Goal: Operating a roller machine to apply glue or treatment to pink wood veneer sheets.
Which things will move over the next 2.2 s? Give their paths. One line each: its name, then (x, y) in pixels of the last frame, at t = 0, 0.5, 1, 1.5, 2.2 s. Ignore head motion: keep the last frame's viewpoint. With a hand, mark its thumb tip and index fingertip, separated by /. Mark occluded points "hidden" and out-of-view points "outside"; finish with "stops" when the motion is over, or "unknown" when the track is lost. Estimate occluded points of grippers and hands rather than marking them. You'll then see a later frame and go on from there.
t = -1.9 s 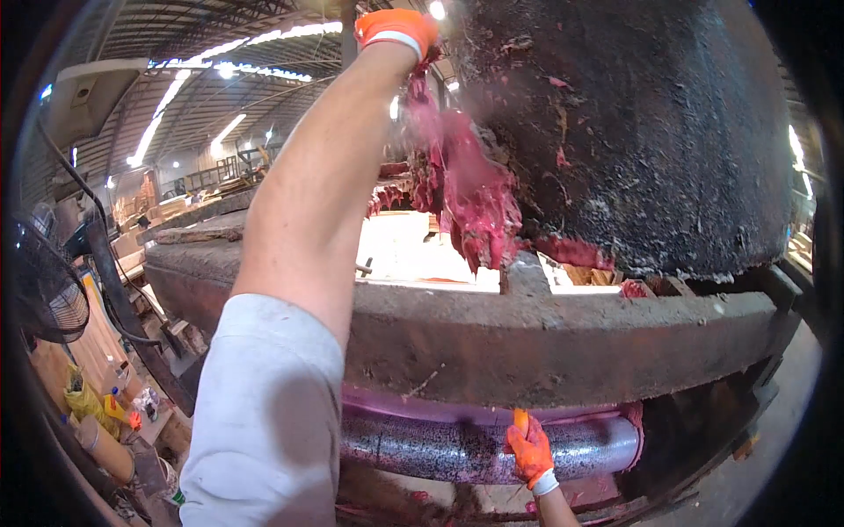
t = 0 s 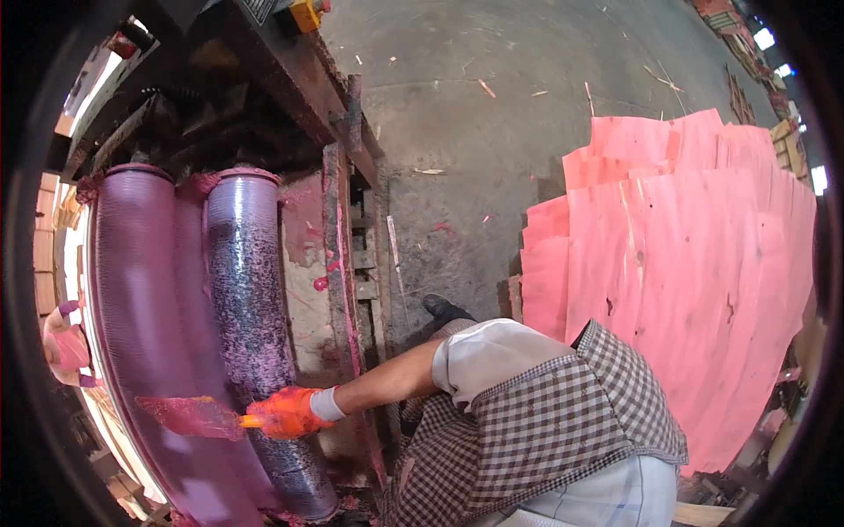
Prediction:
glue scraper with orange handle: (200, 418) (227, 425) (247, 404) (241, 365) (249, 346)
right hand: (269, 432)/(259, 421) (294, 431)/(281, 420) (310, 409)/(294, 396) (303, 379)/(282, 368) (296, 362)/(288, 354)

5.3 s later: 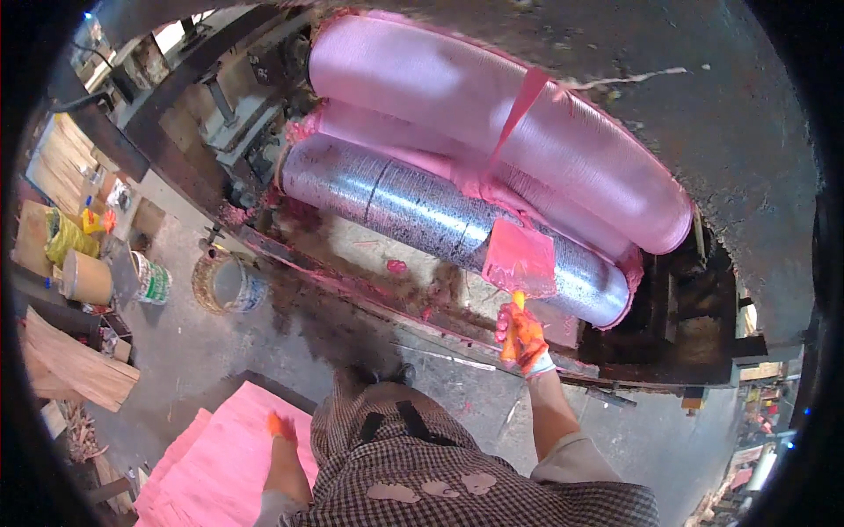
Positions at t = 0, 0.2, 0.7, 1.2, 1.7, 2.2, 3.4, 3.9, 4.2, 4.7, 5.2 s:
glue scraper with orange handle: (518, 270) (515, 278) (533, 239) (567, 105) (532, 252) (574, 123) (586, 159) (531, 210) (538, 220) (585, 117) (527, 273)
left hand: (269, 407)/(276, 405) (295, 436)/(302, 435) (297, 396)/(305, 395) (303, 433)/(309, 433) (312, 405)/(318, 407) (290, 393)/(295, 394) (296, 357)/(302, 361) (289, 351)/(293, 354) (300, 364)/(301, 364) (311, 417)/(318, 421) (280, 404)/(289, 403)
right hand: (514, 306)/(506, 310) (509, 317)/(502, 320) (523, 313)/(524, 300) (573, 159)/(561, 152) (536, 296)/(528, 293) (567, 159)/(562, 159) (568, 190)/(560, 185) (516, 256)/(512, 257) (517, 286)/(515, 285) (587, 159)/(579, 160) (530, 298)/(519, 307)

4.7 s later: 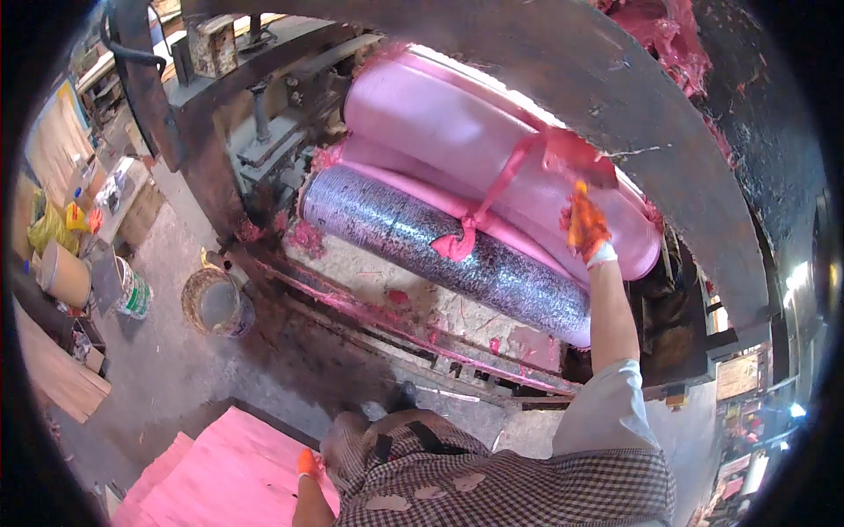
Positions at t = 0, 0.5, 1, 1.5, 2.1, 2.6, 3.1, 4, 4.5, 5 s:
glue scraper with orange handle: (579, 167) (527, 297) (560, 219) (548, 244) (522, 299) (523, 298) (523, 294) (527, 283) (410, 226) (470, 214)
left hand: (306, 444)/(314, 448) (274, 430)/(281, 431) (276, 426)/(284, 427) (286, 455)/(292, 455) (136, 209)/(143, 169) unknown
right hand: (581, 200)/(573, 202) (530, 318)/(520, 328) (554, 270)/(545, 266) (549, 272)/(539, 274) (511, 324)/(506, 329) (516, 322)/(507, 319) (504, 323)/(509, 313) (510, 307)/(510, 308) (396, 267)/(381, 257) (456, 231)/(449, 230)

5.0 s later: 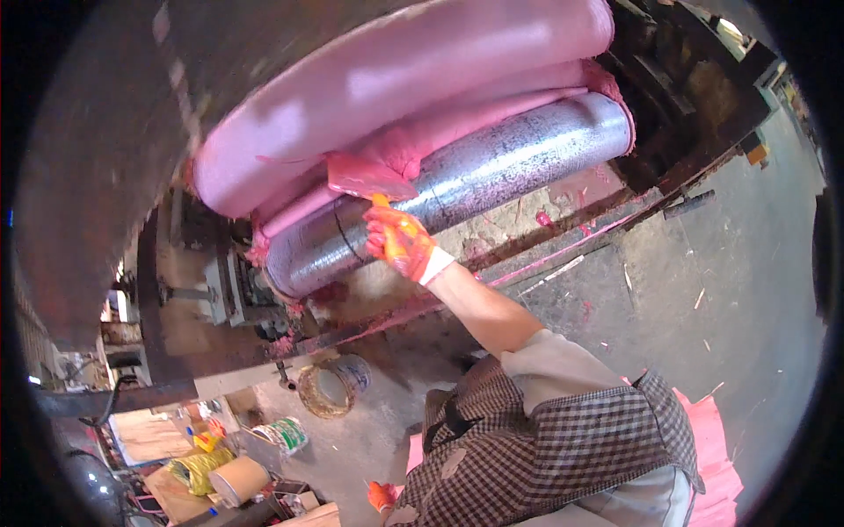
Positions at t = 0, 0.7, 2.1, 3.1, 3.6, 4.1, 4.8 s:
glue scraper with orange handle: (371, 182) (583, 105) (640, 105) (462, 318) (321, 314) (292, 367) (292, 367)
pink veneer sheet: hidden hidden hidden (548, 489) (548, 489) (528, 501) (520, 506)
pink veneer sheet: hidden hidden hidden hidden hidden (432, 205) (479, 232)
left hand: (372, 482)/(377, 482) (389, 364)/(395, 366) (385, 333)/(386, 329) (420, 338)/(430, 338) (308, 307)/(311, 293) (348, 361)/(360, 367) (272, 268)/(279, 250)
right hand: (376, 211)/(371, 215) (552, 141)/(553, 143) (593, 153)/(588, 154) (426, 318)/(421, 308) (483, 469)/(488, 476) outside outside

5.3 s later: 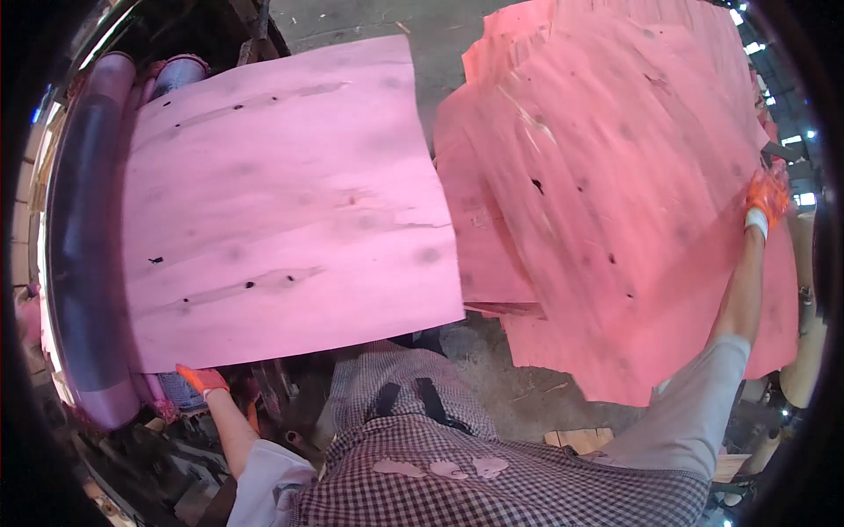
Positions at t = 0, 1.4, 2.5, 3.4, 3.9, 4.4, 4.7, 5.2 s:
pink veneer sheet: (620, 217) (745, 385) hidden hidden hidden hidden hidden hidden
pink veneer sheet: (283, 211) (704, 177) (648, 161) (534, 212) stops
pink veneer sheet: hidden (200, 340) (246, 210) (438, 6) (745, 230) (678, 158) (681, 123) (681, 123)
pink veneer sheet: hidden hidden hidden hidden hidden hidden (146, 395) (144, 293)
left hand: (198, 333)/(204, 314) (743, 324)/(757, 312) (225, 356)/(231, 360) (613, 150)/(596, 114) (552, 304)/(562, 260) (263, 362)/(225, 349) (249, 366)/(250, 365) (235, 330)/(245, 315)
right hand: (793, 207)/(810, 204) (598, 289)/(606, 277) (559, 214)/(570, 207) (527, 223)/(530, 209) (702, 248)/(735, 220) (675, 234)/(671, 222) (603, 198)/(606, 196) (497, 298)/(502, 289)

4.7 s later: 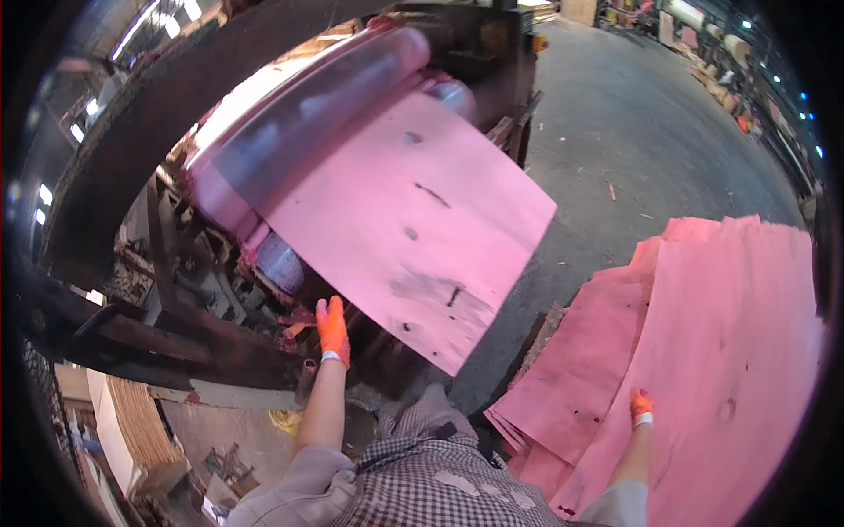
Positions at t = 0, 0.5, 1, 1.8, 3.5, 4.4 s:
pink veneer sheet: (409, 231) (377, 188) (623, 236) (689, 431) hidden hidden
pink veneer sheet: hidden hidden hidden (530, 259) (715, 353) (689, 385)
left hand: (336, 299)/(325, 300) (335, 272)/(346, 271) (623, 332)/(627, 317) (525, 336)/(524, 301) (683, 403)/(710, 359) (313, 193)/(295, 181)
right hand: (630, 393)/(633, 394) (516, 410)/(521, 408) (516, 356)/(530, 357) (575, 447)/(584, 445) unknown

